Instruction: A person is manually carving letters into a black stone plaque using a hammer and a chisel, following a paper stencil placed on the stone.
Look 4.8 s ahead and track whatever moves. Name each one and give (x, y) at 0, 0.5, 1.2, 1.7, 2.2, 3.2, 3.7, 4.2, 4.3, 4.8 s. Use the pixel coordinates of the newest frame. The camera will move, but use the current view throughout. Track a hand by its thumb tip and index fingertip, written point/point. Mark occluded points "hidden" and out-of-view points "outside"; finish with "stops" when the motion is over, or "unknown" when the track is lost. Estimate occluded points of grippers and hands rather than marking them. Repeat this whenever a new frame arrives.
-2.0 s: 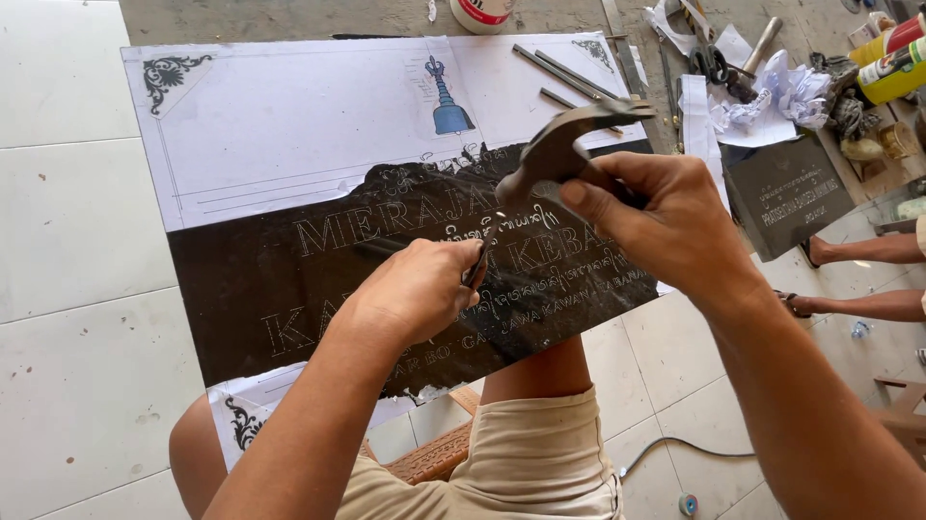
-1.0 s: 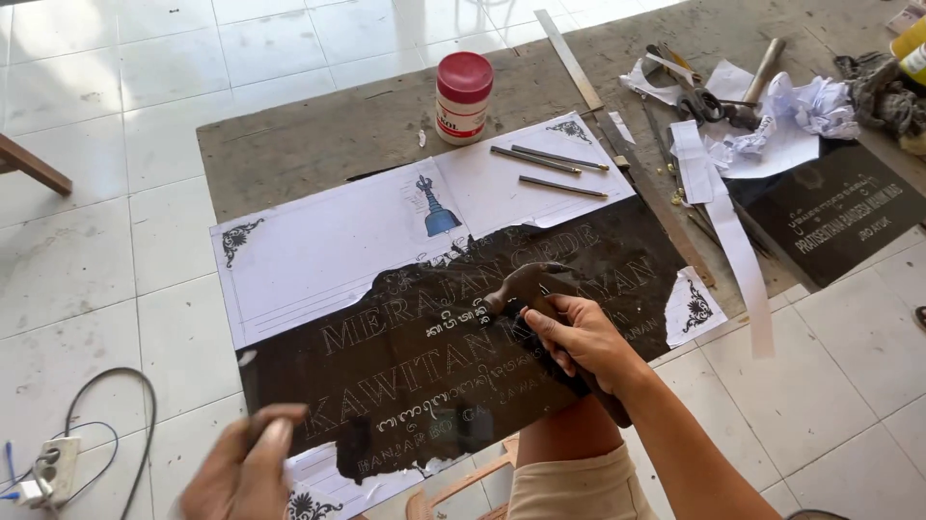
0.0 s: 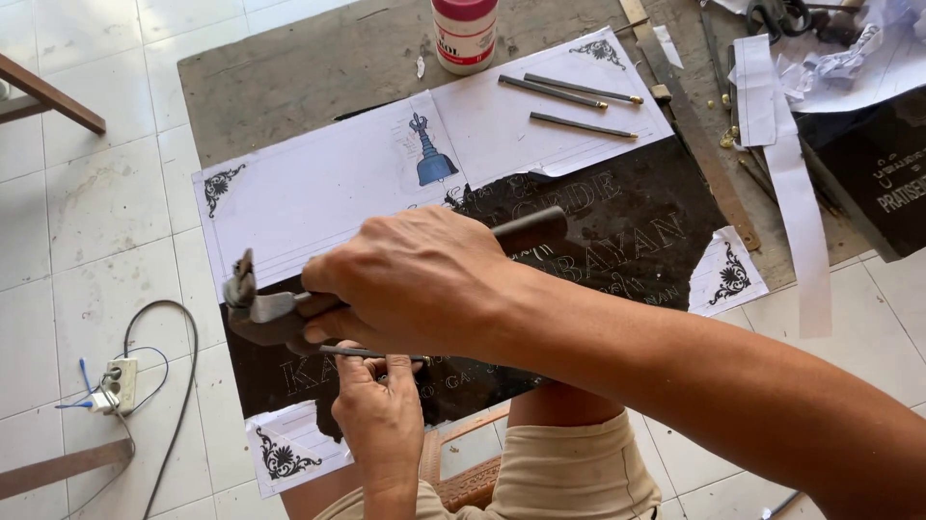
claw hammer with dark handle: (340, 296) (355, 258) (423, 213) (440, 195) (457, 215) (472, 213) (409, 247) (396, 218) (408, 232) (492, 204)
thin steel chisel: (369, 354) (387, 331) (408, 292) (415, 291) (424, 299) (421, 290) (395, 319) (412, 306) (415, 313) (396, 279)
left hand: (397, 343)/(378, 342) (412, 328)/(402, 335) (432, 321)/(419, 323) (435, 321)/(417, 321) (441, 321)/(416, 322) (435, 316)/(421, 314) (431, 338)/(410, 346) (437, 341)/(424, 338) (437, 341)/(424, 339) (396, 327)/(407, 296)
right hand: (311, 328)/(361, 297) (334, 287)/(366, 271) (389, 239)/(418, 234) (415, 226)/(422, 227) (429, 234)/(451, 244) (445, 234)/(462, 242) (382, 272)/(429, 283) (374, 253)/(407, 257) (383, 252)/(420, 260) (472, 239)/(482, 235)

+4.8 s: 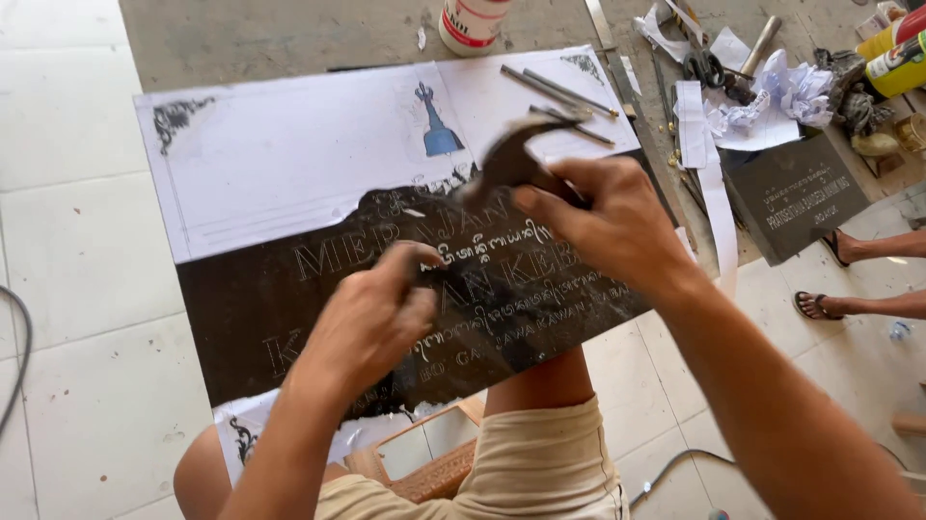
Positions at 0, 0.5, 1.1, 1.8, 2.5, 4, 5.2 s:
claw hammer with dark handle: (544, 176) (540, 262) (544, 265) (519, 210) (490, 172) (555, 198) (587, 225)
thin steel chisel: (412, 248) (383, 323) (261, 329) (406, 273) (419, 265) (457, 274) (472, 283)
left hand: (411, 299)/(420, 268) (376, 356)/(360, 299) (308, 333)/(308, 327) (435, 297)/(420, 300) (441, 300)/(418, 296) (455, 314)/(437, 304) (459, 318)/(458, 312)
right hand: (522, 207)/(523, 207) (512, 251)/(511, 262) (514, 247)/(509, 251) (496, 235)/(506, 234) (465, 191)/(472, 193) (530, 215)/(536, 225) (555, 238)/(558, 234)

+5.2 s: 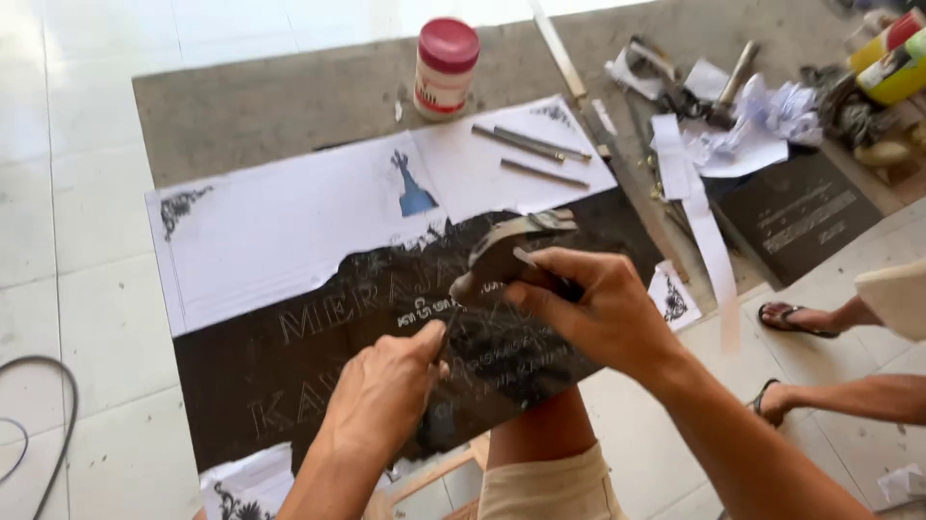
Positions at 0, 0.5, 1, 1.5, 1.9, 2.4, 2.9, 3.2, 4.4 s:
claw hammer with dark handle: (538, 272) (576, 293) (583, 309) (588, 302) (551, 279) (500, 236) (612, 264) (663, 280) (551, 269)
thin steel chisel: (446, 334) (393, 293) (353, 344) (407, 329) (430, 318) (436, 319) (433, 303) (388, 315) (454, 323)
left hand: (435, 369)/(433, 363) (393, 348)/(398, 322) (344, 380)/(360, 376) (427, 354)/(406, 347) (440, 358)/(427, 348) (440, 363)/(430, 357) (436, 348)/(426, 340) (423, 360)/(401, 346) (444, 363)/(442, 353)
right hand: (508, 287)/(512, 283) (550, 306)/(548, 306) (557, 316)/(561, 332) (567, 315)/(567, 320) (528, 292)/(529, 287) (477, 257)/(484, 256) (597, 280)/(611, 282) (648, 279)/(660, 304) (528, 282)/(527, 269)

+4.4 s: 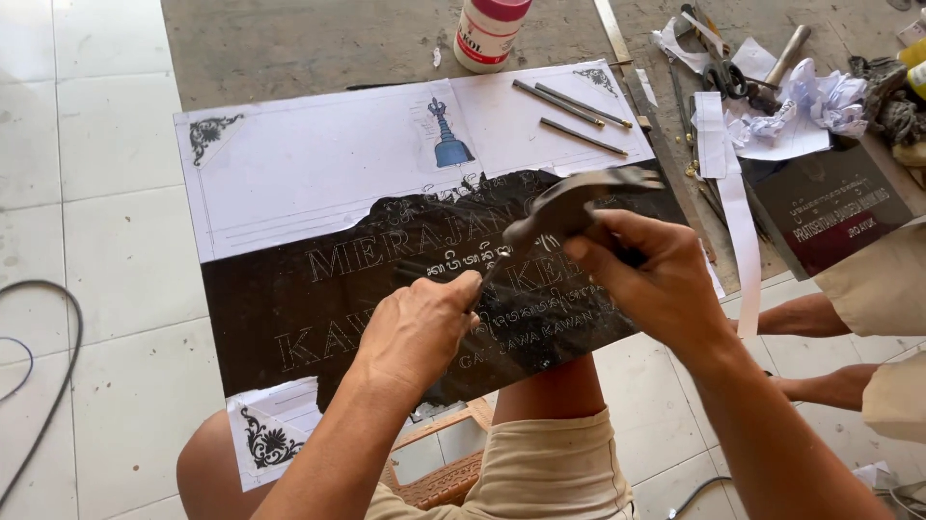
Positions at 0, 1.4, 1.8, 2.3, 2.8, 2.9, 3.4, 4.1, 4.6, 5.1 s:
claw hammer with dark handle: (596, 231) (643, 233) (610, 210) (557, 182) (567, 193) (568, 210) (619, 249) (650, 287) (550, 260) (504, 189)
thin steel chisel: (483, 280) (521, 252) (481, 253) (469, 250) (481, 256) (484, 257) (514, 274) (381, 302) (420, 281) (412, 275)
left hand: (470, 320)/(469, 309) (519, 264)/(531, 256) (481, 261)/(490, 281) (469, 258)/(482, 275) (479, 263)/(491, 282) (487, 264)/(497, 285) (517, 276)/(511, 310) (399, 295)/(387, 292) (443, 304)/(427, 303) (438, 305)/(428, 301)
right hand: (570, 242)/(569, 229) (620, 245)/(614, 242) (587, 222)/(586, 211) (534, 202)/(533, 185) (544, 212)/(548, 204) (553, 222)/(558, 212) (602, 263)/(605, 268) (627, 284)/(624, 287) (545, 291)/(533, 278) (503, 206)/(493, 209)

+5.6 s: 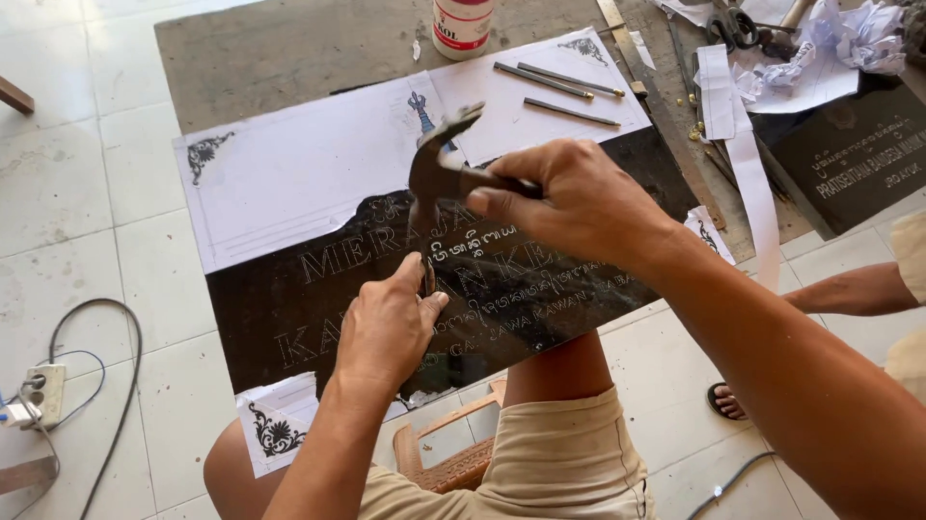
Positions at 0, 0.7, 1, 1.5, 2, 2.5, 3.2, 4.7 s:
claw hammer with dark handle: (480, 182) (515, 175) (511, 173) (433, 270) (367, 279) (350, 338) (373, 212) (544, 249)
thin steel chisel: (427, 277) (439, 260) (362, 279) (376, 309) (388, 319) (378, 357) (387, 296) (478, 360)
left hand: (437, 295)/(430, 282) (445, 300)/(435, 284) (406, 285)/(387, 282) (419, 317)/(401, 324) (421, 323)/(405, 324) (399, 346)/(400, 358) (422, 313)/(403, 321) (435, 419)/(467, 394)
right hand: (480, 195)/(479, 199) (514, 196)/(509, 197) (492, 208)/(507, 206) (402, 300)/(415, 262) (349, 301)/(371, 271) (359, 337)/(379, 330) (342, 239)/(352, 210) (515, 239)/(509, 246)

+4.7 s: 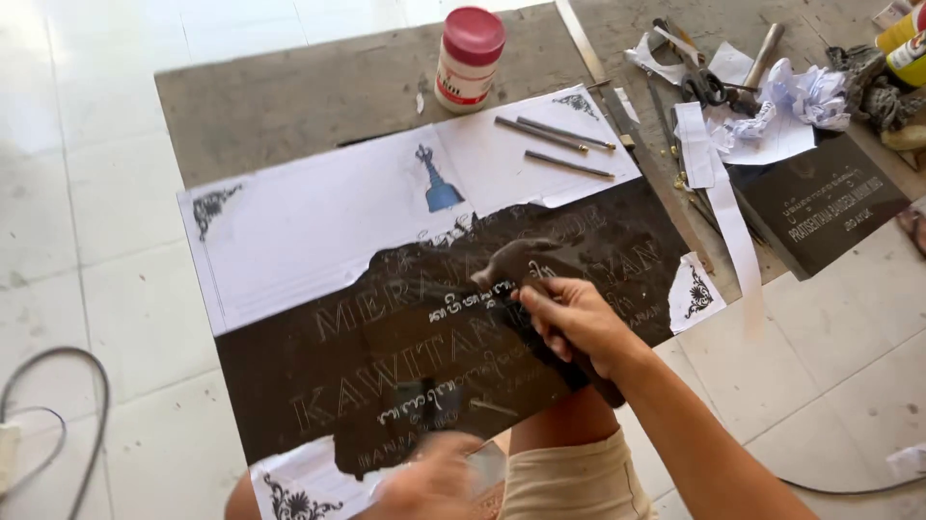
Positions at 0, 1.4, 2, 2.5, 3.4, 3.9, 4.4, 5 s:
claw hammer with dark handle: (553, 303) (410, 297) (403, 312) (555, 305) (558, 311) (602, 322) (667, 334) (620, 320)
thin steel chisel: (485, 410) (388, 379) (320, 428) (399, 385) (302, 394) (569, 341) (504, 369) (503, 335)
left hand: (445, 476)/(475, 447) (415, 380)/(403, 381) (367, 413)/(351, 393) (410, 421)/(376, 373) (346, 382)/(331, 380) (556, 353)/(557, 347) (536, 356)/(518, 383) (509, 336)/(500, 363)
right hand: (525, 295)/(518, 300) (388, 318)/(419, 303) (388, 334)/(415, 326) (532, 313)/(539, 325) (538, 314)/(541, 319) (584, 316)/(573, 322) (651, 330)/(640, 317) (601, 328)/(590, 323)

